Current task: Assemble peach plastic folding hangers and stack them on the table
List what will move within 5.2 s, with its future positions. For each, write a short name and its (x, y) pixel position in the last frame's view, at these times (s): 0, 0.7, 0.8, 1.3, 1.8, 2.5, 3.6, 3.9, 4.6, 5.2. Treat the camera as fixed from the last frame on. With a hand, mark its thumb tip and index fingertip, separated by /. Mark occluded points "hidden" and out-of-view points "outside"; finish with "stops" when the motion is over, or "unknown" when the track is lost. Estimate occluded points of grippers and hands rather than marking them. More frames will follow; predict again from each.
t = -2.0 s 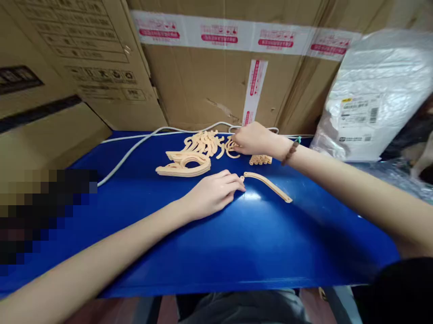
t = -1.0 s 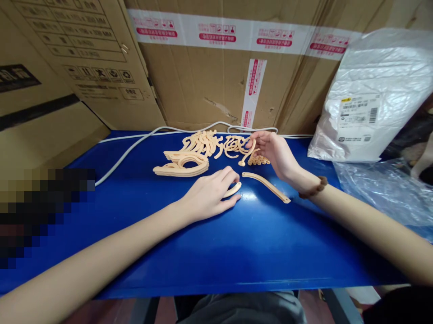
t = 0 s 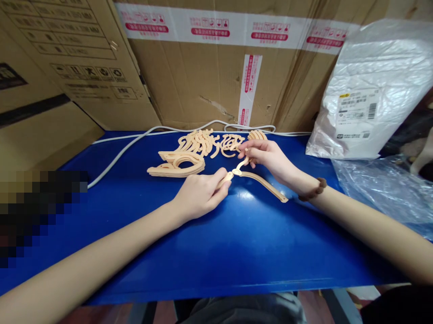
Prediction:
peach plastic hanger hook: (246, 158) (243, 164) (243, 165) (239, 169) (240, 169) (241, 169) (244, 165) (239, 166) (238, 171) (239, 167)
left hand: (228, 182)/(222, 187) (232, 186)/(231, 174) (232, 186)/(236, 168) (234, 189)/(240, 178) (233, 189)/(238, 177) (230, 186)/(225, 189) (235, 185)/(225, 184) (232, 181)/(224, 180) stops
right hand: (243, 152)/(237, 149) (239, 160)/(233, 155) (239, 160)/(233, 155) (234, 164)/(227, 165) (239, 173)/(233, 176) (239, 172)/(235, 173) (239, 172)/(235, 175) (239, 168)/(235, 170) (238, 173)/(235, 175) (238, 169)/(236, 173)

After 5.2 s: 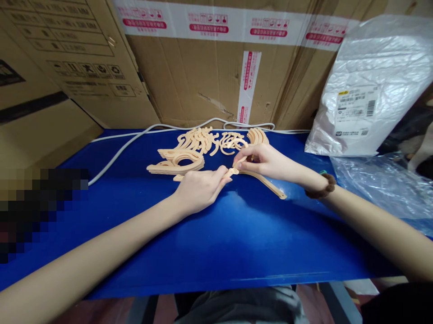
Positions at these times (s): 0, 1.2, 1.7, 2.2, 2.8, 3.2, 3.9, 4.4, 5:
peach plastic hanger hook: (238, 164) (237, 155) (235, 155) (234, 157) (234, 158) (239, 163) stops
long curved peach hanger arm: (225, 176) (215, 192) (213, 194) (211, 194) (210, 194) (210, 197) (210, 199) (214, 197) (220, 194)
long curved peach hanger arm: (264, 180) (253, 173) (267, 202) (266, 190) (252, 184) (251, 186) (247, 190) stops
left hand: (230, 178)/(223, 176) (236, 180)/(237, 173) (234, 173)/(237, 176) (233, 174)/(236, 177) (231, 173)/(235, 180) (234, 179)/(239, 181) (236, 182)/(236, 182) (236, 181)/(240, 184) (233, 183)/(229, 199)
right hand: (237, 166)/(236, 170) (255, 174)/(257, 174) (256, 176)/(247, 176) (258, 199)/(259, 195) (245, 189)/(248, 185) (244, 192)/(246, 186) (243, 195)/(250, 197) stops

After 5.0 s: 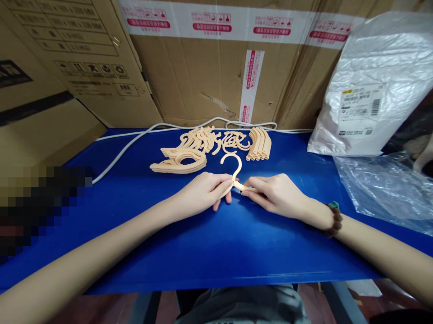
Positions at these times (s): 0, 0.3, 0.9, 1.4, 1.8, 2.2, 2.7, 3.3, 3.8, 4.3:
peach plastic hanger hook: (239, 159) (245, 162) (244, 161) (240, 159) (242, 160) (243, 165) (244, 167) (242, 171) stops
long curved peach hanger arm: (222, 193) (223, 190) (223, 188) (222, 191) (223, 193) (238, 200) (244, 191) stops
long curved peach hanger arm: (248, 189) (249, 193) (253, 175) (248, 165) (249, 165) (251, 161) (247, 161) (245, 166) stops
left hand: (236, 182)/(231, 198) (233, 193)/(228, 190) (237, 190)/(229, 183) (235, 191)/(229, 183) (237, 194)/(231, 187) (235, 198)/(233, 192) (235, 190)/(230, 186) (231, 189)/(234, 186) (230, 189)/(236, 187) (231, 188)/(237, 185)
right hand: (245, 194)/(252, 196) (246, 198)/(246, 194) (251, 186)/(250, 175) (249, 187)/(242, 174) (248, 188)/(242, 177) (250, 182)/(256, 177) (255, 174)/(256, 175) stops

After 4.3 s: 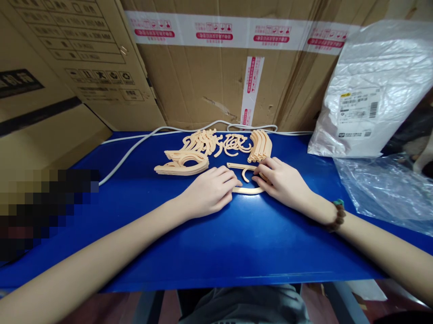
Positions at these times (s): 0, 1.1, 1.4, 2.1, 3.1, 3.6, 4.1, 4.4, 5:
peach plastic hanger hook: (244, 173) (240, 171) (243, 171) (249, 170) (256, 167) (257, 167) (259, 166) (259, 166) (256, 170)
long curved peach hanger arm: (247, 167) (246, 166) (248, 164) (254, 164) (262, 160) (264, 161) (265, 160) (265, 159) (262, 163)
short peach hanger extension: hidden hidden hidden hidden (225, 129) (226, 174) (232, 182) (233, 184) (233, 189)
left hand: (233, 190)/(239, 187) (193, 136)/(191, 135) (196, 135)/(194, 133) (192, 137)/(189, 134) (224, 136)/(222, 143) (233, 172)/(225, 184) (234, 183)/(230, 189) (236, 187)/(230, 192) (236, 190)/(223, 192)
right hand: (255, 177)/(257, 176) (247, 196)/(244, 194) (247, 196)/(244, 194) (249, 196)/(247, 196) (254, 190)/(249, 189) (249, 193)/(250, 188) stops

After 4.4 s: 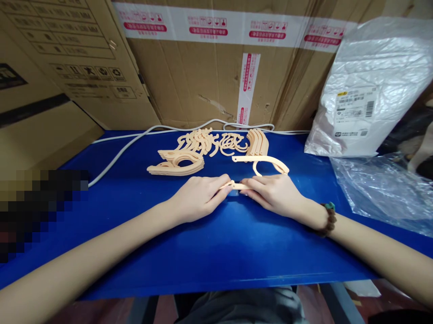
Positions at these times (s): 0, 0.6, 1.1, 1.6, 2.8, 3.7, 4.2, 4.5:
peach plastic hanger hook: (255, 166) (252, 169) (249, 173) (250, 170) (251, 170) (248, 171) stops
long curved peach hanger arm: (244, 186) (242, 189) (242, 191) (242, 192) (242, 191) (246, 189) (247, 205) (245, 200)
long curved peach hanger arm: (261, 158) (258, 163) (255, 168) (256, 164) (256, 164) (249, 162) stops
short peach hanger extension: (228, 184) (228, 189) hidden hidden hidden (221, 191) (204, 170) (229, 173)
left hand: (231, 188)/(225, 192) (231, 191)/(218, 192) (230, 193)/(219, 192) (231, 196)/(220, 196) (231, 193)/(220, 194) (227, 190)/(215, 190) (219, 206)/(218, 206) (218, 188)/(224, 190)
right hand: (244, 191)/(245, 187) (244, 193)/(244, 190) (243, 195)/(242, 196) (243, 196)/(243, 192) (242, 196)/(245, 191) (255, 172)/(252, 172) (255, 174)/(254, 174) (259, 175)/(257, 174)

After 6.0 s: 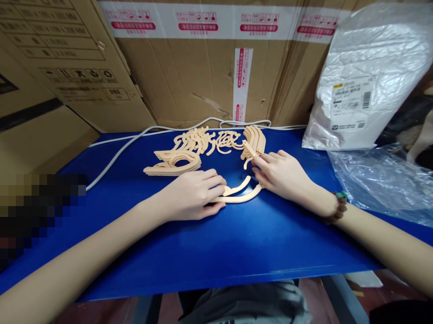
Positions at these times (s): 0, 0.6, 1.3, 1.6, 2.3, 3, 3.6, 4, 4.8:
peach plastic hanger hook: (246, 162) (243, 167) (237, 186) (234, 187) (230, 189) (225, 191) stops
long curved peach hanger arm: (242, 199) (244, 198) (241, 207) (237, 208) (217, 199) (221, 178) (221, 173) stops
long curved peach hanger arm: (254, 154) (250, 160) (240, 178) (240, 180) (236, 201) (222, 200) (225, 203) stops
short peach hanger extension: (238, 188) (241, 192) (236, 199) (234, 198) (223, 189) (229, 183) (226, 177) stops
short peach hanger extension: (212, 147) (212, 147) (212, 147) (212, 147) (212, 147) (212, 147) (212, 147) (212, 146) (206, 127)
left hand: (224, 199)/(221, 195) (222, 193)/(223, 190) (223, 193)/(225, 191) (223, 188)/(223, 184) (227, 193)/(222, 185) (220, 181)/(219, 183) (218, 180)/(220, 177) stops
right hand: (256, 169)/(255, 166) (256, 173)/(251, 168) (247, 189)/(244, 187) (248, 190)/(245, 191) (241, 198)/(232, 195) (239, 197)/(246, 193) (236, 180)/(239, 175) (209, 135)/(212, 135) (203, 113)/(207, 126)

